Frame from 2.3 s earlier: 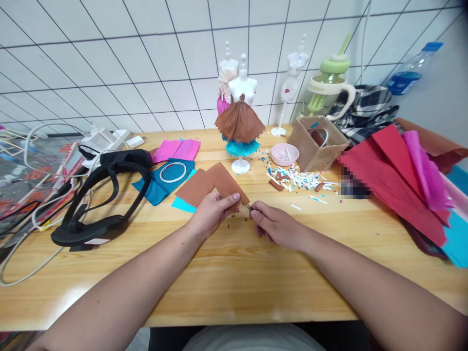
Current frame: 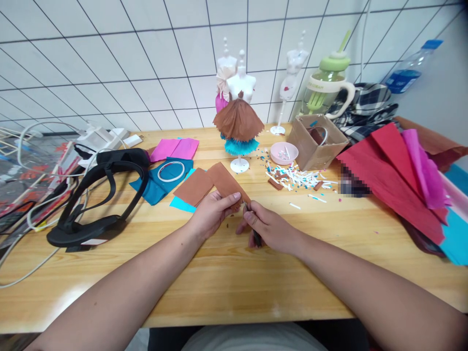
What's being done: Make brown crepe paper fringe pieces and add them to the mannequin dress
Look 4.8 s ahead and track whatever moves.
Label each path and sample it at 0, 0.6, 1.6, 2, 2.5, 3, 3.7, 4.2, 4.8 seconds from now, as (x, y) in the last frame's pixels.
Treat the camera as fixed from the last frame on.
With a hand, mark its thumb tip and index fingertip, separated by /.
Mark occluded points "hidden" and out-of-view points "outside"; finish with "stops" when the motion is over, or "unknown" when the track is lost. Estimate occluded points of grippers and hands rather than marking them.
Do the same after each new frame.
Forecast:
small black thread snips: (254, 226) (253, 226) (254, 214) (253, 211) (253, 211) (261, 220) stops
right hand: (242, 213)/(244, 219) (242, 212)/(241, 216) (249, 209)/(254, 221) (249, 209)/(255, 220) (248, 209)/(257, 221) (249, 206)/(251, 220) stops

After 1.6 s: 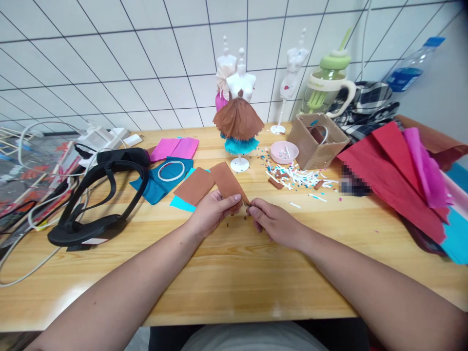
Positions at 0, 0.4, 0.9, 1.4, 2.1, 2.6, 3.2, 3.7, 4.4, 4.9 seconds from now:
small black thread snips: (254, 214) (253, 210) (253, 210) (261, 219) (261, 220) (263, 220) (262, 220) (260, 219) (256, 225) (255, 225)
right hand: (249, 208)/(254, 220) (249, 208)/(255, 219) (248, 209)/(257, 220) (249, 205)/(251, 219) (248, 206)/(253, 220) (250, 203)/(249, 219) (248, 204)/(252, 218) (248, 204)/(255, 219) (244, 208)/(245, 216) (243, 208)/(245, 215)

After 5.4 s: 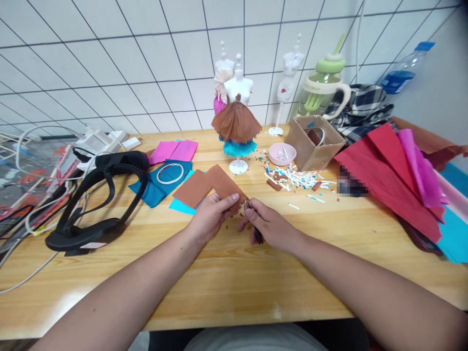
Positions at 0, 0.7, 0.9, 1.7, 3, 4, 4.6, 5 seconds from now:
brown crepe paper piece with fringed edge: (226, 185) (225, 185) (227, 185) (227, 185) (189, 172) (221, 186) (254, 191) (247, 182)
small black thread snips: (255, 225) (253, 207) (254, 207) (254, 208) (259, 233) (274, 198) (280, 209) (281, 187)
left hand: (240, 195)/(240, 198) (240, 197)/(240, 195) (241, 198)/(242, 195) (240, 198)/(240, 195) (208, 176)/(206, 177) (241, 205)/(237, 199) (238, 194)/(238, 209) (225, 195)/(234, 190)
right hand: (243, 209)/(245, 215) (252, 205)/(252, 215) (252, 205)/(252, 216) (252, 208)/(259, 219) (240, 221)/(234, 229) (255, 200)/(254, 192) (269, 197)/(261, 187) (264, 193)/(266, 187)

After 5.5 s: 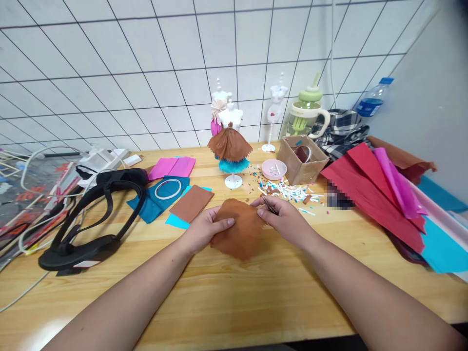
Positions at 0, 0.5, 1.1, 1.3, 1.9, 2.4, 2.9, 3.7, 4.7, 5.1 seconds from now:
brown crepe paper piece with fringed edge: (238, 228) (235, 217) (232, 213) stops
small black thread snips: (271, 206) (276, 201) (265, 214) (261, 222) (265, 221) (258, 233) stops
left hand: (235, 221)/(240, 211) (231, 216)/(235, 207) (229, 211)/(230, 208) (230, 212)/(231, 208) (228, 209)/(229, 205) (225, 205)/(225, 200) stops
right hand: (258, 211)/(252, 206) (263, 200)/(259, 201) (263, 205)/(267, 227) (259, 208)/(265, 230) (260, 207)/(268, 231) (250, 218)/(260, 241) stops

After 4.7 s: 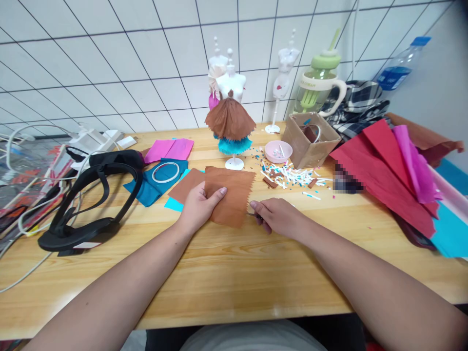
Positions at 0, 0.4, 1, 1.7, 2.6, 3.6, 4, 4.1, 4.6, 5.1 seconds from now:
brown crepe paper piece with fringed edge: (229, 197) (229, 197) (228, 196) (233, 200) (234, 202) (226, 199) (231, 210) (231, 209) (235, 207) (232, 202)
small black thread snips: (259, 216) (259, 216) (261, 214) (261, 218) (260, 219) (260, 205) (266, 196) (266, 200) (267, 193) (272, 184)
left hand: (228, 189)/(226, 184) (228, 189)/(227, 184) (227, 189)/(225, 181) (230, 192)/(229, 188) (233, 195)/(231, 189) (219, 185)/(219, 184) (226, 191)/(229, 195) (228, 191)/(232, 197) (232, 198)/(235, 190) (224, 188)/(227, 187)
right hand: (250, 201)/(259, 225) (250, 201)/(261, 224) (255, 199)/(266, 222) (252, 204)/(265, 226) (253, 210)/(266, 227) (257, 192)/(263, 217) (253, 214)/(248, 190) (252, 210)/(249, 199) (254, 197)/(257, 206) (259, 190)/(256, 200)

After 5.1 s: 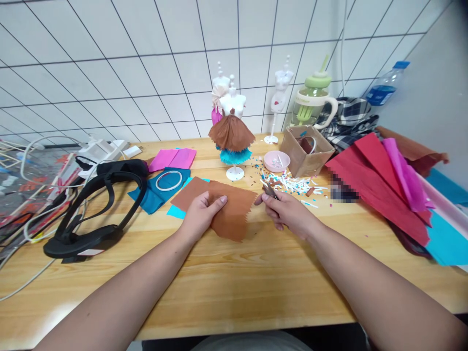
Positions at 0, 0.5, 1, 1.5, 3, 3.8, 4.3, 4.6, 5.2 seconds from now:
brown crepe paper piece with fringed edge: (233, 210) (202, 192) (233, 222) (244, 242) (233, 248) stops
small black thread snips: (271, 193) (283, 189) (280, 193) (252, 226) (303, 194) (264, 206) (269, 201) (275, 202) (291, 204)
thin white tape roll: (169, 180) (169, 180) (169, 180) (169, 180) hidden (216, 194) (218, 196) (222, 202) (228, 209)
folded brown crepe paper rectangle: (190, 195) (169, 193) (170, 193) (176, 190) (182, 200) stops
folded turquoise crepe paper: (177, 211) (161, 207) (167, 208) (185, 190) (168, 217) stops
left hand: (226, 197)/(228, 195) (199, 182)/(199, 177) (230, 204)/(229, 194) (193, 198)/(189, 197) unknown
right hand: (259, 198)/(256, 208) (270, 183)/(269, 194) (265, 192)/(264, 200) (255, 226)/(242, 226) (288, 183)/(291, 190) (259, 192)/(257, 199) (267, 207)/(268, 205) (267, 202)/(263, 196) (244, 217)/(242, 211)

